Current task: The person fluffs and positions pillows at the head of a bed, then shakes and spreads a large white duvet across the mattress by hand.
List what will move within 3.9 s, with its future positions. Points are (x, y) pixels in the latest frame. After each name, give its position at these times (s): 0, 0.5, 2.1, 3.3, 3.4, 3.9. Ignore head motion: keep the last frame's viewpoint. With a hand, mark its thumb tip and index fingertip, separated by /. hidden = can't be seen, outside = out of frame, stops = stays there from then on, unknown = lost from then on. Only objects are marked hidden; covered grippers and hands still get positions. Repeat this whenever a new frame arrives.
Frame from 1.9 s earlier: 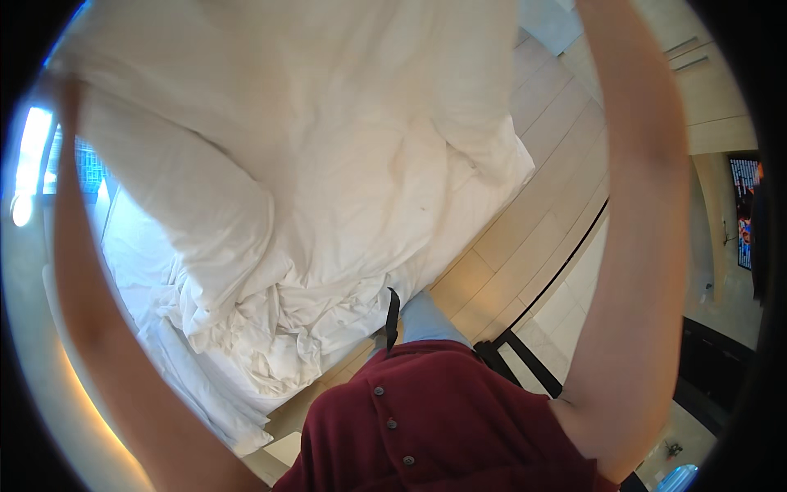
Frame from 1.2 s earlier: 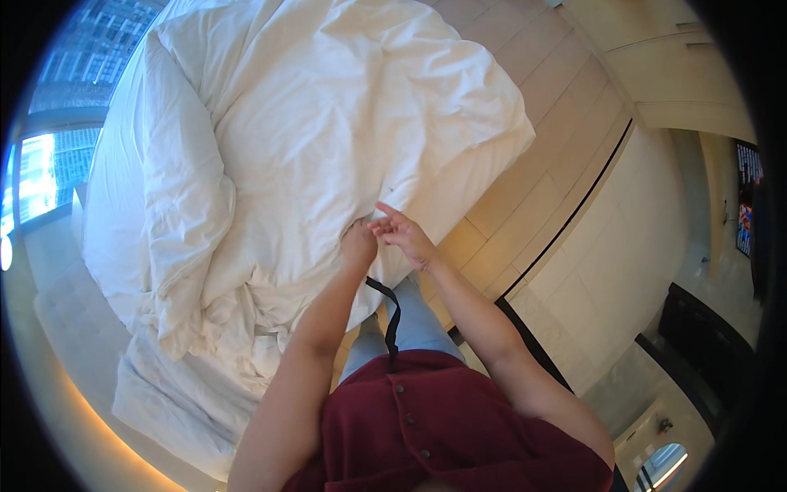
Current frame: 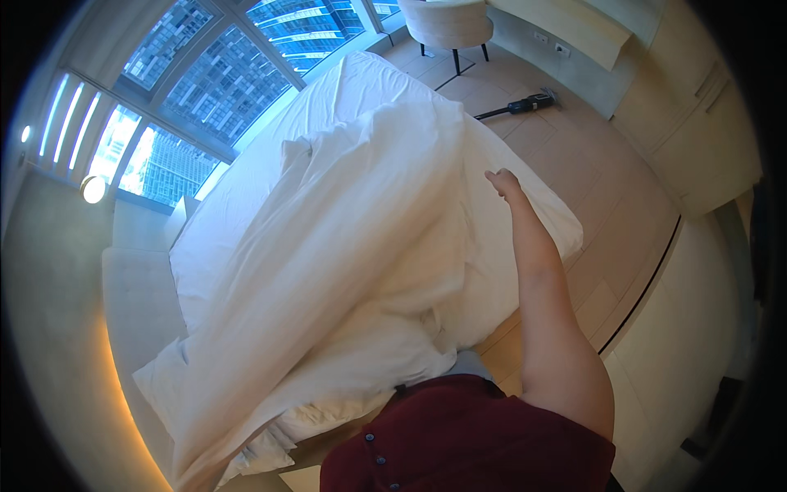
large white duvet in its cover: (350, 258) (360, 256) (460, 221) (443, 302) (436, 308) (434, 296)
left hand: (177, 490)/(172, 487) (313, 413)/(306, 405) (531, 285)/(511, 258) (513, 266)/(512, 259) (486, 266)/(484, 263) (458, 242)/(446, 252)
right hand: (483, 172)/(499, 177) (445, 193)/(451, 200) unknown

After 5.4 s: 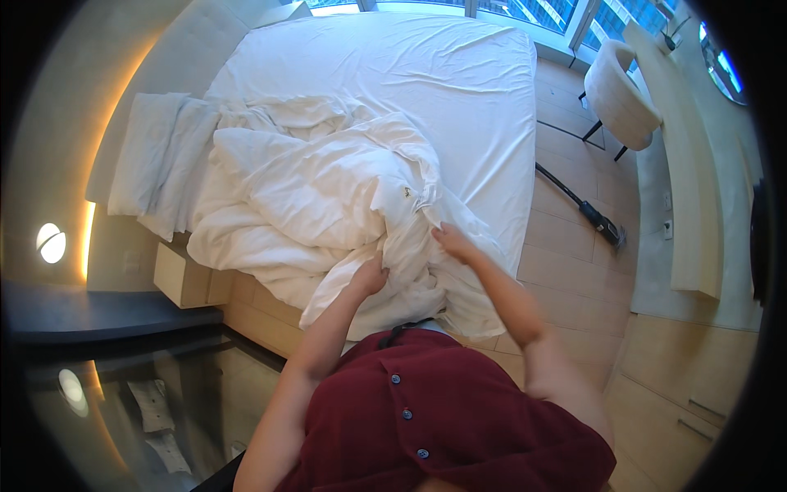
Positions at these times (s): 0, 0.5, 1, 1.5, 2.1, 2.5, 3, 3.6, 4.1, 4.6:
large white duvet in its cover: (350, 221) (366, 232) (390, 229) (389, 233) (386, 227) (386, 221) (383, 217) stops
left hand: (389, 270)/(380, 253) (435, 327)/(436, 308) (424, 239)/(421, 230) (412, 255)/(410, 254) (436, 234)/(433, 229) (427, 229)/(428, 233) (428, 221)/(428, 228) (448, 194)/(438, 189) (435, 229)/(436, 225) (432, 237)/(433, 231)
right hand: (430, 231)/(434, 228) (483, 188)/(477, 176) (459, 281)/(468, 260) (507, 268)/(508, 254) (456, 269)/(454, 260) (455, 266)/(454, 256) (433, 247)/(441, 227) (457, 200)/(458, 208) (467, 210)/(470, 204) (445, 233)/(445, 229)

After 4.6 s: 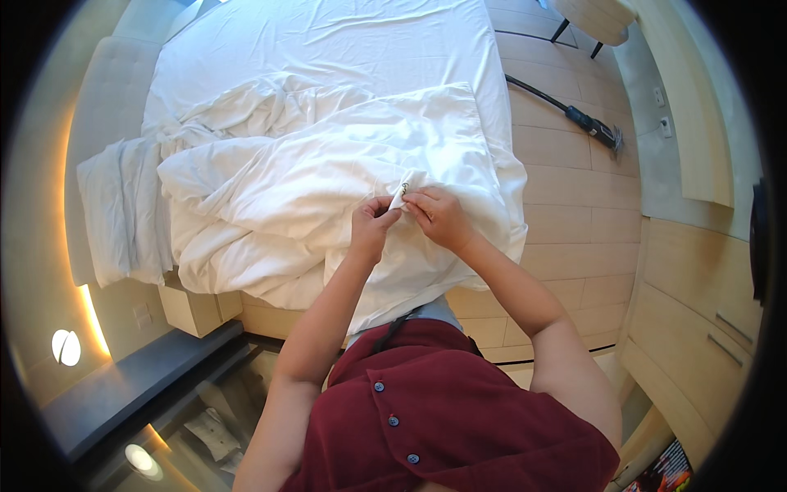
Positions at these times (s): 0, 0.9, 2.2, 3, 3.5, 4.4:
large white duvet in its cover: (338, 203) (340, 203) (338, 209) (340, 207) (354, 199) (346, 152)
left hand: (400, 211)/(400, 202) (402, 220)/(404, 210) (402, 220)/(402, 217) (402, 223)/(403, 219) (316, 202)/(298, 216) (427, 232)/(409, 204)
right hand: (412, 205)/(411, 200) (416, 206)/(418, 208) (410, 218)/(410, 212) (411, 220)/(414, 218) (493, 153)/(509, 157) (430, 185)/(425, 185)

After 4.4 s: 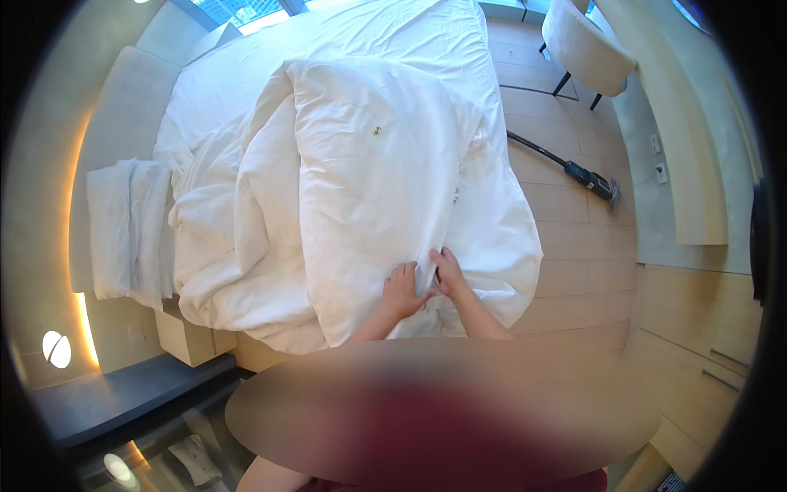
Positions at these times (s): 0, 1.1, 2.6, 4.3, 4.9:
large white duvet in its cover: (357, 209) (326, 218) (325, 271) (178, 202) (365, 253)
left hand: (429, 292)/(413, 264) (185, 188)/(186, 178) (315, 274)/(327, 264) unknown
right hand: (433, 246)/(429, 245) (411, 218)/(423, 212) (464, 310)/(467, 293) unknown

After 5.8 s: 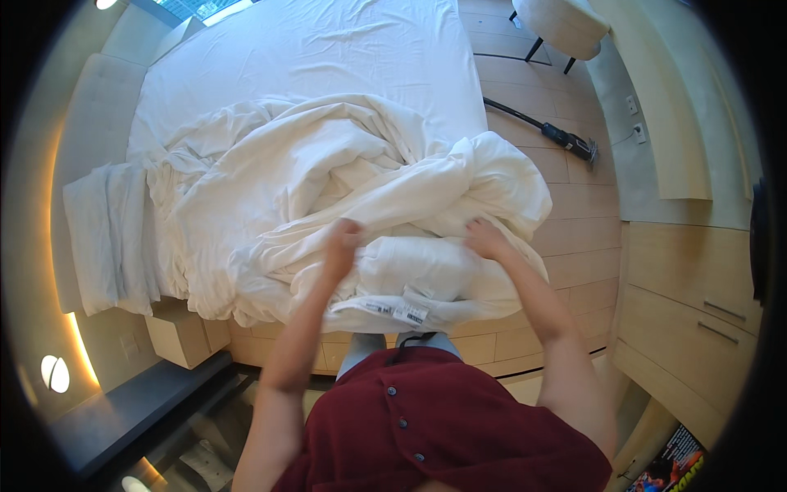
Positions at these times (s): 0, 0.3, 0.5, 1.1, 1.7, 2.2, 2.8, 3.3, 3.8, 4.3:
large white duvet in its cover: (363, 221) (367, 217) (362, 220) (326, 241) (308, 245) (164, 249) (229, 227) (236, 282) (352, 261) (371, 258)
left hand: (345, 238)/(349, 230) (419, 230)/(418, 220) (367, 213)/(357, 197) (219, 253)/(210, 233) (313, 240)/(304, 231) (120, 204)/(106, 192) (143, 222)/(127, 197) (127, 226)/(124, 212) (331, 236)/(312, 207) (168, 258)/(165, 256)
right hand: (469, 239)/(468, 227) (440, 228)/(446, 230) (451, 255)/(467, 254) (540, 201)/(537, 189) (314, 297)/(356, 295) unknown

